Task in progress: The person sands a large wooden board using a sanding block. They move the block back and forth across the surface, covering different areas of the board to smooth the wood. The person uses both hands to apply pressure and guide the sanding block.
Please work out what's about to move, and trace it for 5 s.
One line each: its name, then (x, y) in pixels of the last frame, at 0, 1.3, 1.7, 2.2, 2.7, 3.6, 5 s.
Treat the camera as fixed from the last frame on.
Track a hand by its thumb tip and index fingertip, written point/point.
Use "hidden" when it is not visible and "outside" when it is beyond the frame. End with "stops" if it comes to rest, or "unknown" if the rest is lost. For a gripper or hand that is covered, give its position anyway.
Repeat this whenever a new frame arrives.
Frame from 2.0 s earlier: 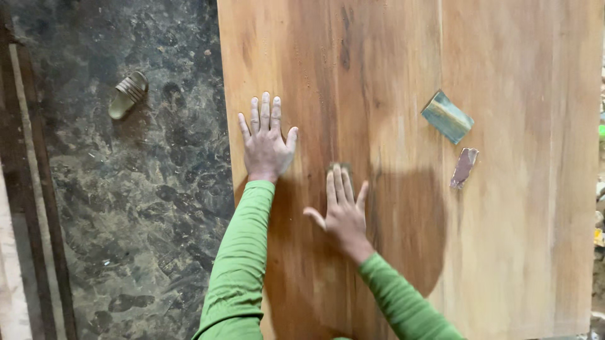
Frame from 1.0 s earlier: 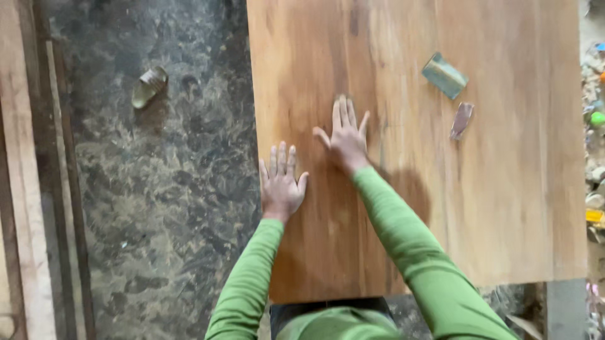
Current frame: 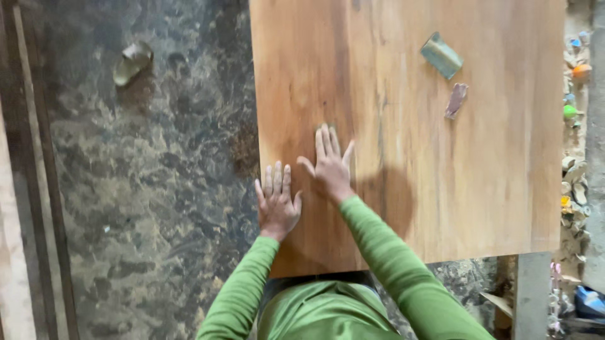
small grey-green sanding block: (327, 136) (339, 146) (337, 148) (334, 143) (336, 142) (339, 142) (351, 131)
left hand: (301, 193)/(285, 166) (310, 144)/(293, 119) stops
right hand: (300, 160)/(322, 130) (308, 168)/(330, 140) (310, 171)/(328, 141) (308, 168)/(326, 141) (309, 163)/(329, 136) (310, 166)/(330, 139) (317, 146)/(345, 123)

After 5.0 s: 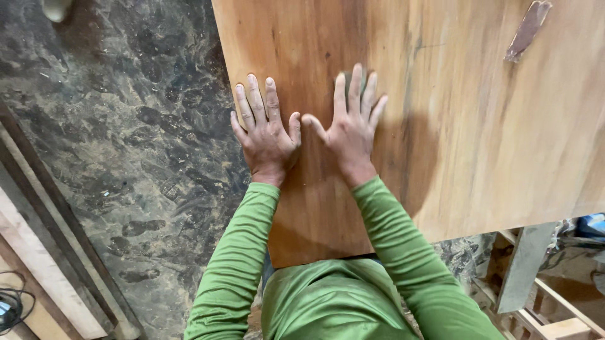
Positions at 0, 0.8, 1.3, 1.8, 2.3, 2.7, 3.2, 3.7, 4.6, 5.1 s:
small grey-green sanding block: (353, 88) (357, 72) (360, 73) (360, 77) (361, 64) (350, 86) (338, 110) (333, 96) (340, 86) (333, 83)
left hand: (295, 112)/(265, 79) (297, 112)/(268, 81) (298, 114)/(269, 81) (299, 112)/(270, 78) (299, 113)/(270, 80) (299, 112)/(269, 79) (298, 108)/(270, 75) (297, 107)/(269, 74) (297, 108)/(269, 74) (344, 115)/(326, 74)
right hand: (303, 114)/(345, 73) (298, 99)/(349, 61) (303, 96)/(351, 58) (305, 101)/(353, 61) (307, 102)/(352, 55) (301, 127)/(339, 82) (293, 145)/(328, 98) (290, 139)/(324, 92) (304, 111)/(330, 73) (425, 47)/(465, 16)

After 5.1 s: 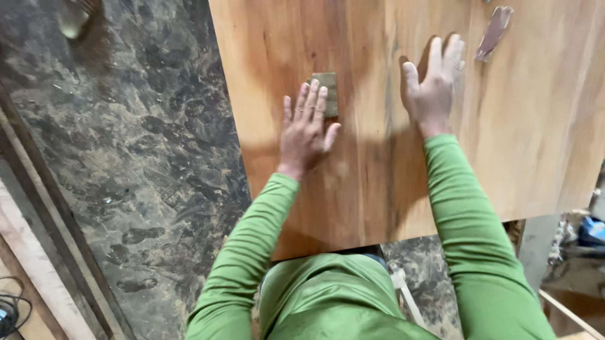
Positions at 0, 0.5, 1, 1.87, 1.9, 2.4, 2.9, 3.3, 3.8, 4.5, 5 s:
small grey-green sanding block: (324, 94) (310, 118) (304, 68) (290, 43) (291, 54) (285, 37) (290, 47) (288, 42) (288, 32) (303, 42) (305, 45)
left hand: (335, 123)/(317, 86) (337, 140)/(306, 111) (335, 89)/(304, 60) (333, 60)/(281, 23) (334, 67)/(282, 30) (331, 54)/(277, 20) (329, 60)/(281, 26) (329, 57)/(280, 22) (329, 46)/(281, 9) (343, 57)/(296, 19) (343, 61)/(299, 25)
right hand: (405, 65)/(439, 38) (394, 51)/(437, 21) (397, 53)/(437, 23) (395, 56)/(436, 25) stops

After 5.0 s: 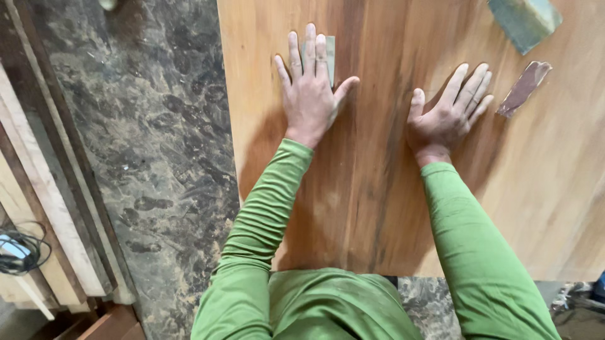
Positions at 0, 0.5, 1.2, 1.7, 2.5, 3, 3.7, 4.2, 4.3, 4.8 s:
small grey-green sanding block: (320, 61) (319, 64) (323, 50) (309, 38) (309, 195) (365, 173) (437, 238) (402, 244) (419, 194) (419, 152)
left hand: (357, 85)/(316, 39) (359, 88)/(318, 42) (362, 74)/(322, 28) (329, 55)/(310, 16) (334, 198)/(307, 168) (353, 196)/(340, 167) (362, 189)/(340, 164) (361, 177)/(328, 151) stops
right hand: (417, 91)/(467, 65) (417, 88)/(468, 62) (421, 87)/(471, 61) (422, 88)/(475, 61) (433, 75)/(491, 46) (349, 190)/(364, 159) (408, 260)/(429, 227) (398, 264)/(388, 236) (420, 209)/(404, 197) (426, 182)/(414, 162)

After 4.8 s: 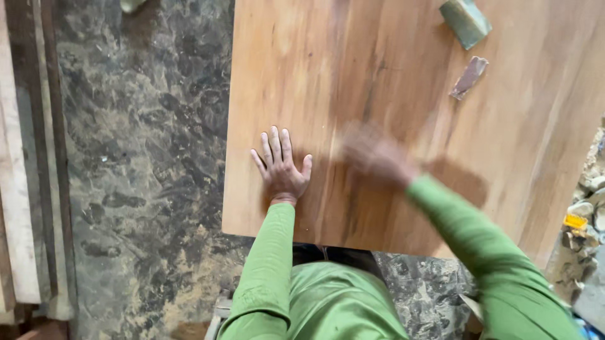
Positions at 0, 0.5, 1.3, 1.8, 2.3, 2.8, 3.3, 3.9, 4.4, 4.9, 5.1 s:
small grey-green sanding block: (354, 140) (368, 115) (317, 218) (310, 201) (315, 189) (314, 151) (299, 67) (270, 104) (266, 178) (315, 208) (385, 65)
left hand: (308, 157)/(282, 130) (308, 155)/(282, 129) (312, 158)/(294, 133) (259, 189)/(228, 187) (263, 187)/(231, 185) (263, 183)/(232, 179) (262, 185)/(231, 180) (248, 192)/(223, 187) (249, 193)/(223, 187) (253, 184)/(228, 180) (255, 181)/(229, 176)
right hand: (360, 166)/(349, 147) (351, 174)/(339, 150) (314, 259)/(306, 224) (323, 221)/(302, 197) (329, 184)/(309, 160) (328, 143)/(309, 115) (298, 105)/(285, 70) (267, 148)/(261, 106) (294, 189)/(269, 168) (341, 194)/(318, 173) (360, 87)/(372, 52)

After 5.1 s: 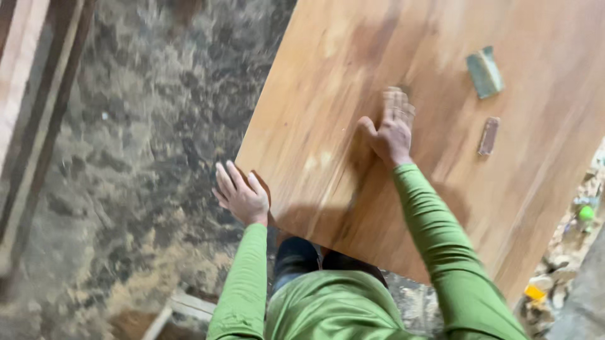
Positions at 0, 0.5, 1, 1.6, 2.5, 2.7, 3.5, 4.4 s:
small grey-green sanding block: (397, 100) (445, 179) (438, 230) (429, 268) (459, 193) (465, 141) (444, 127) (415, 182)
maroon sandpaper strip: (489, 136) (489, 136) (489, 136) (489, 136) (489, 136) (501, 128) (523, 109) (523, 109)
left hand: (252, 173)/(228, 162) (310, 191)/(302, 158) (368, 215)/(371, 184) (396, 197)/(395, 164) (401, 184)/(400, 153) (395, 179)/(396, 152) (395, 174)/(398, 146) (381, 141)/(380, 112)
right hand: (370, 114)/(388, 86) (383, 201)/(412, 179) (405, 225)/(438, 218) (394, 272)/(426, 262) (418, 200)/(456, 188) (424, 149)/(461, 132) (412, 142)/(439, 120) (379, 191)/(414, 172)

